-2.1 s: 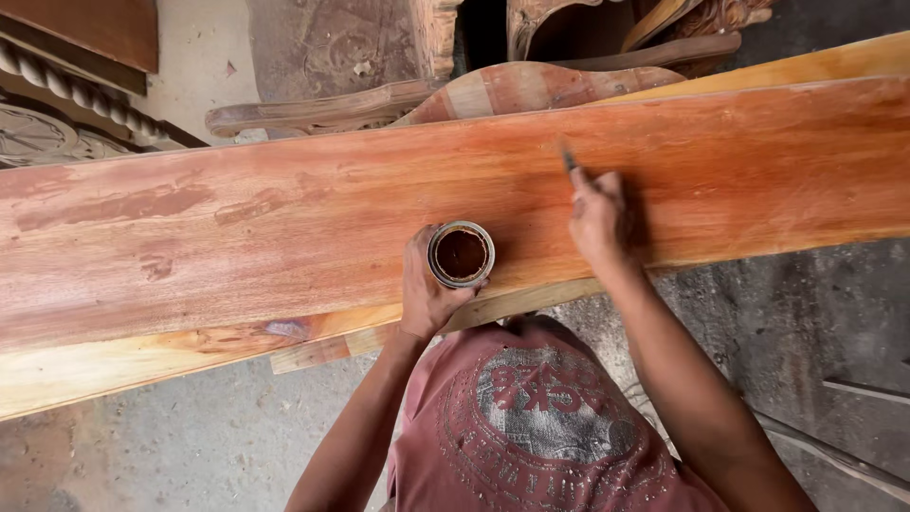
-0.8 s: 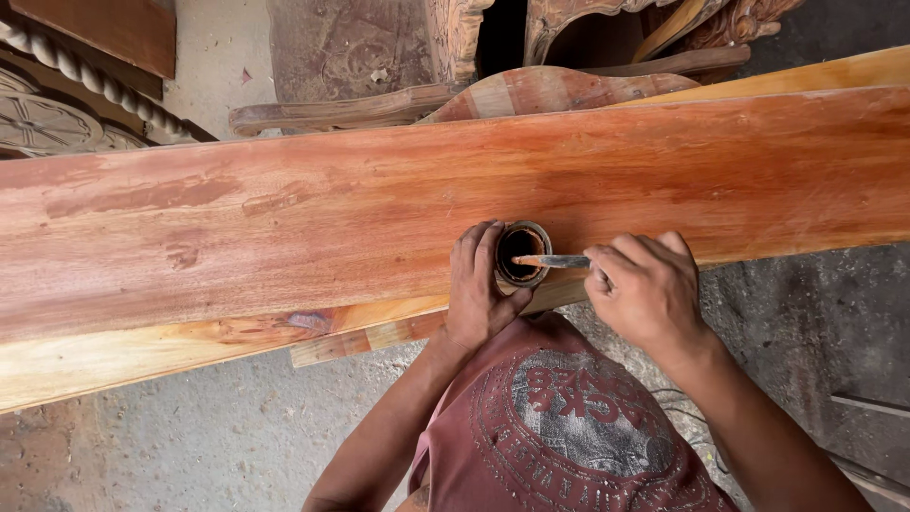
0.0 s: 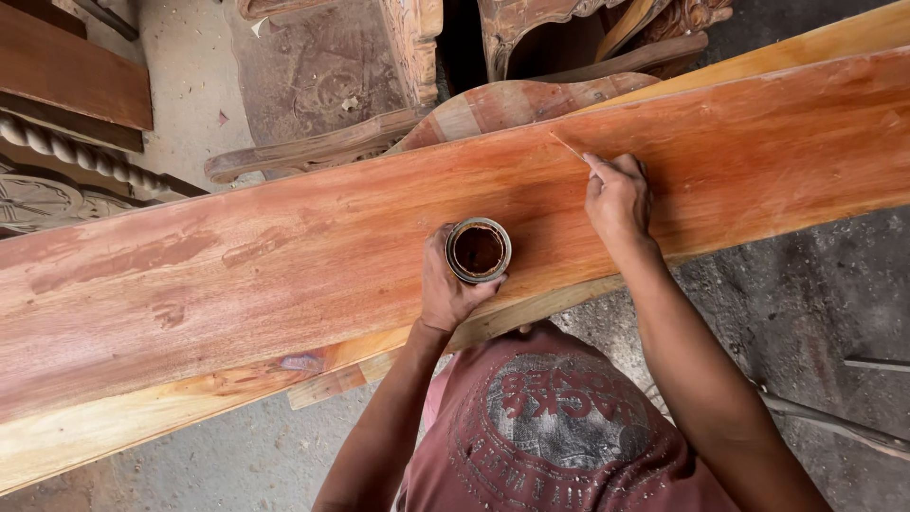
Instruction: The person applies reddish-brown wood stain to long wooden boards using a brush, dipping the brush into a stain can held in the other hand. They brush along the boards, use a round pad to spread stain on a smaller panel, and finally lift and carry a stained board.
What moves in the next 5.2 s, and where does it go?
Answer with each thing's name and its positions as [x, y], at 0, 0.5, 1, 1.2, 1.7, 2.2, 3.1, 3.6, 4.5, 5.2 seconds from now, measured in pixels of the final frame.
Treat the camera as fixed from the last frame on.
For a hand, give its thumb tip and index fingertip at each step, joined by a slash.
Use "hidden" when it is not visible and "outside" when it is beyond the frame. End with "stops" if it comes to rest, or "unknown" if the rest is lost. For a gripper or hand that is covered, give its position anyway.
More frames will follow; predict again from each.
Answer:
small yellow tin can of brown filler: [478, 250] [472, 232] [487, 264] [460, 267] [418, 264] [404, 271] [359, 366] [397, 349] [425, 337] [538, 344]
dark knife with broad pointed blade: [579, 154] [550, 150] [550, 171] [547, 165] [519, 153] [483, 158] [447, 247] [536, 264] [542, 278] [660, 318]
left hand: [507, 279]/[451, 225] [498, 259]/[446, 208] [510, 286]/[457, 242] [491, 286]/[426, 254] [453, 281]/[382, 250] [440, 291]/[368, 257] [403, 377]/[323, 349] [437, 371]/[361, 333] [465, 365]/[393, 315] [547, 378]/[511, 310]
right hand: [595, 171]/[584, 151] [565, 157]/[556, 142] [573, 180]/[560, 169] [565, 183]/[554, 167] [530, 165]/[520, 148] [478, 179]/[481, 177] [479, 262]/[461, 253] [555, 283]/[535, 265] [563, 282]/[568, 291] [722, 354]/[699, 324]

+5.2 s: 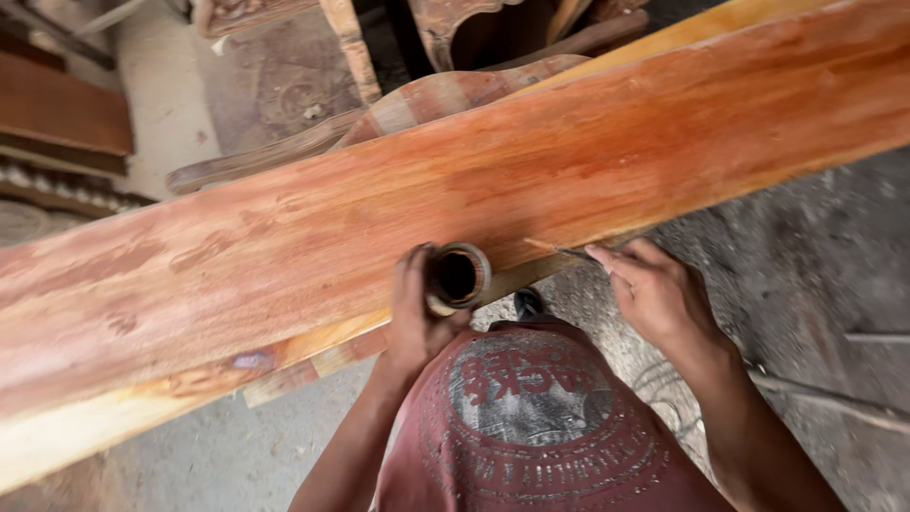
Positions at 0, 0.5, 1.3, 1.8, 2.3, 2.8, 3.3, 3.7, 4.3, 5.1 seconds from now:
small yellow tin can of brown filler: [456, 276] [543, 258] [478, 244] [482, 247] [482, 248] [484, 246] [487, 247] [470, 255] [498, 267] [307, 383]
dark knife with broad pointed blade: [566, 252] [566, 253] [592, 209] [585, 218] [565, 223] [579, 187] [594, 221] [603, 232] [611, 174] [420, 290]
left hand: [469, 307]/[428, 246] [555, 282]/[526, 225] [507, 262]/[453, 214] [511, 267]/[462, 214] [510, 270]/[461, 216] [510, 266]/[464, 214] [515, 268]/[466, 216] [500, 275]/[449, 226] [538, 278]/[464, 256] [342, 399]/[279, 370]
right hand: [617, 276]/[597, 253] [591, 249]/[583, 244] [618, 233]/[608, 214] [606, 240]/[600, 221] [594, 244]/[585, 221] [595, 215]/[591, 201] [614, 244]/[604, 224] [621, 254]/[621, 242] [634, 185]/[630, 179] [436, 302]/[432, 289]

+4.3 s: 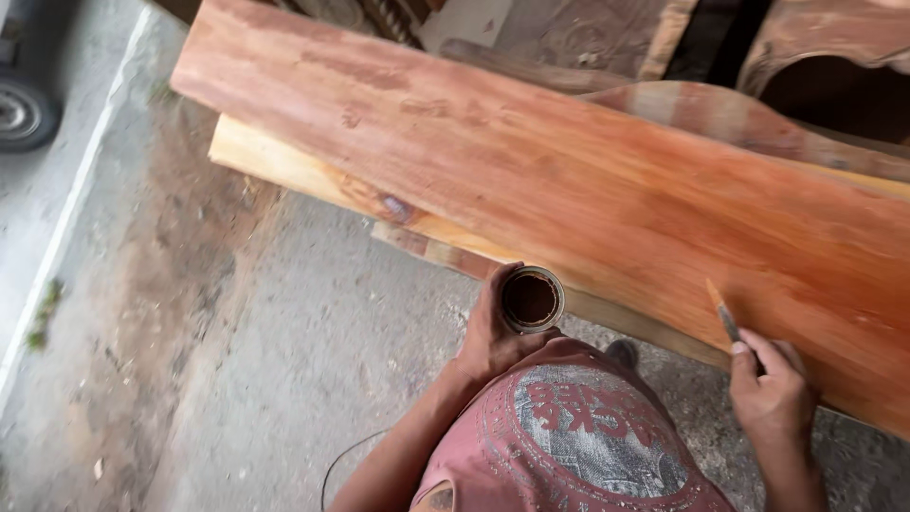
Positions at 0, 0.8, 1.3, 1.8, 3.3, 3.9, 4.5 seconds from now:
small yellow tin can of brown filler: [530, 300] [360, 259] [299, 220] [260, 143] [279, 144] [277, 151] [272, 173]
dark knife with broad pointed blade: [727, 319] [479, 266] [443, 210] [379, 187] [417, 206] [292, 166] [348, 267]
left hand: [551, 336]/[514, 270] [368, 287]/[354, 236] [313, 242]/[288, 201] [271, 170]/[247, 119] [282, 171]/[272, 120] [286, 175]/[270, 125] [268, 197]/[283, 146]
right hand: [738, 347]/[742, 340] [481, 285]/[487, 273] [447, 227]/[452, 214] [377, 204]/[384, 193] [418, 205]/[425, 208] [289, 171]/[299, 165] [336, 287]/[345, 275]

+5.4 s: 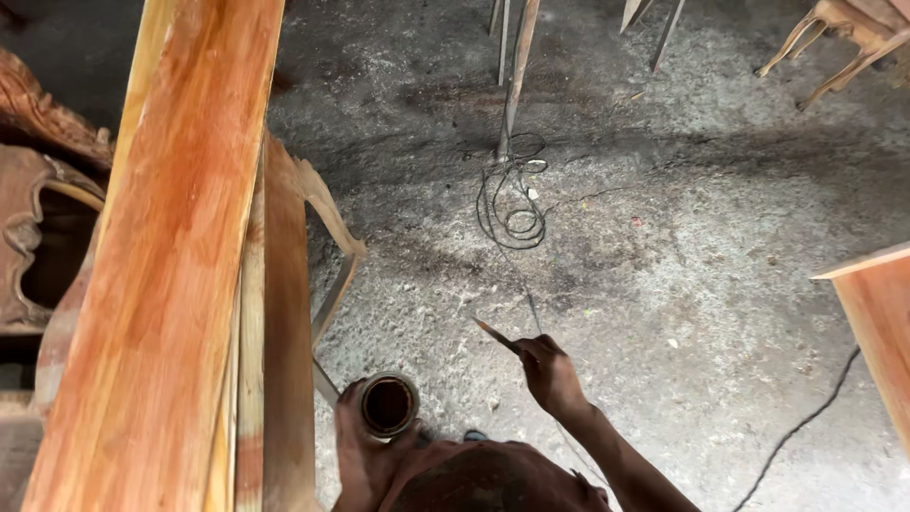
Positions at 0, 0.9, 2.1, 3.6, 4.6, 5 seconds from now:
small yellow tin can of brown filler: [387, 405] [395, 172] [309, 193] [371, 191] [502, 356] [552, 368]
dark knife with broad pointed blade: [500, 338] [463, 180] [387, 177] [427, 165] [589, 389] [631, 450]
left hand: [416, 425]/[358, 385] [414, 189]/[374, 152] [341, 195]/[280, 192] [395, 209]/[362, 171] [505, 385]/[513, 327] [544, 401]/[568, 339]
right hand: [524, 353]/[517, 344] [481, 191]/[478, 184] [392, 177]/[391, 175] [450, 177]/[443, 170] [591, 421]/[592, 408] [620, 487]/[629, 471]

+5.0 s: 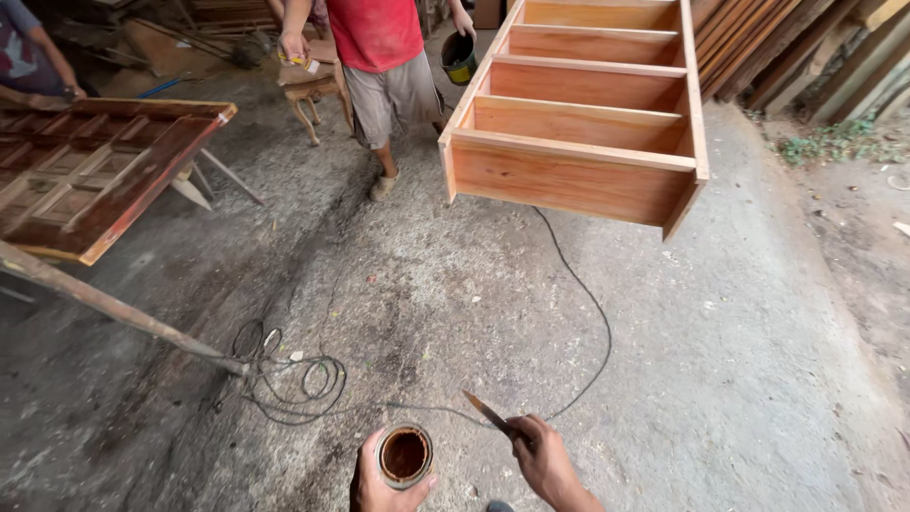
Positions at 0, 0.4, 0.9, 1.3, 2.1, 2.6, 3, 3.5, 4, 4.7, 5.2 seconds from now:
small yellow tin can of brown filler: [404, 455] [387, 462] [341, 495] outside outside outside outside outside outside outside outside
dark knife with broad pointed blade: [492, 415] [479, 416] [451, 408] [376, 411] outside outside outside outside outside outside outside
left hand: [428, 478]/[386, 426] [419, 480]/[366, 432] [375, 497]/[315, 477] outside/[219, 508] outside outside outside outside outside outside outside
right hand: [516, 440]/[507, 425] [507, 438]/[496, 424] [485, 416]/[477, 408] [416, 407]/[411, 401] outside outside outside outside outside outside outside

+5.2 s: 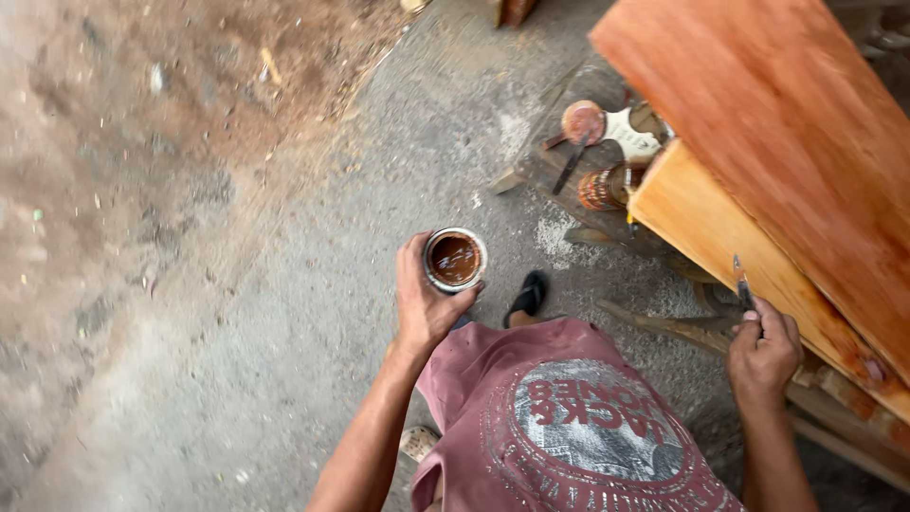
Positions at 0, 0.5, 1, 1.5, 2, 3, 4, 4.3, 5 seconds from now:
small yellow tin can of brown filler: [454, 260] [766, 256] [787, 268] stops
dark knife with broad pointed blade: [744, 289] [719, 344] [847, 270] [874, 277] stops
round palette with pink putty: [583, 122] [583, 122] hidden hidden hidden [575, 128] [644, 69] [676, 108] [621, 18]
thin dark mixing spatula: [569, 168] [569, 168] [569, 168] hidden hidden [596, 180] [639, 102] [671, 115] [615, 122]
left hand: [476, 284]/[430, 232] [736, 293]/[771, 211] [713, 294]/[736, 215] [590, 169]/[582, 151] [566, 168]/[560, 159] [537, 154]/[530, 163] [597, 63]/[590, 73] [626, 87]/[619, 100] [577, 29]/[574, 40]
right hand: [753, 313]/[754, 294] [699, 354]/[715, 338] [817, 310]/[837, 297] [585, 314]/[589, 309] [570, 178]/[581, 176] [615, 214]/[622, 186] [672, 111]/[704, 60] [692, 130]/[724, 92] [644, 131]/[658, 102]

